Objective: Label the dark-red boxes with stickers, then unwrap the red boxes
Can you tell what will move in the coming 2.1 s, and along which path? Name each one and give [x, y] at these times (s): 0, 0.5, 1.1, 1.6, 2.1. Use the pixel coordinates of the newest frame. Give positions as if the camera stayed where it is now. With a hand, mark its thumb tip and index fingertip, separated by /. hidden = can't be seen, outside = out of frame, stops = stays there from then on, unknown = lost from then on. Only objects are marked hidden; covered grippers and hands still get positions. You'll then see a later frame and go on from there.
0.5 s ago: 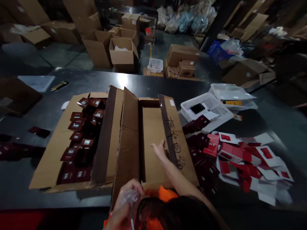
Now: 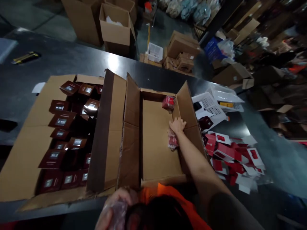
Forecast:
red box in clear plastic wrap: hidden [166, 134] [170, 206] [164, 221] [163, 223]
crumpled clear plastic wrap: [116, 214] [140, 200] hidden hidden hidden
left hand: [109, 208]/[127, 206] [151, 182]/[150, 186] [164, 223]/[162, 184] outside/[157, 194] outside/[159, 216]
right hand: [171, 117]/[173, 114] [160, 134]/[162, 126] outside/[173, 198] outside/[165, 204] outside/[165, 205]

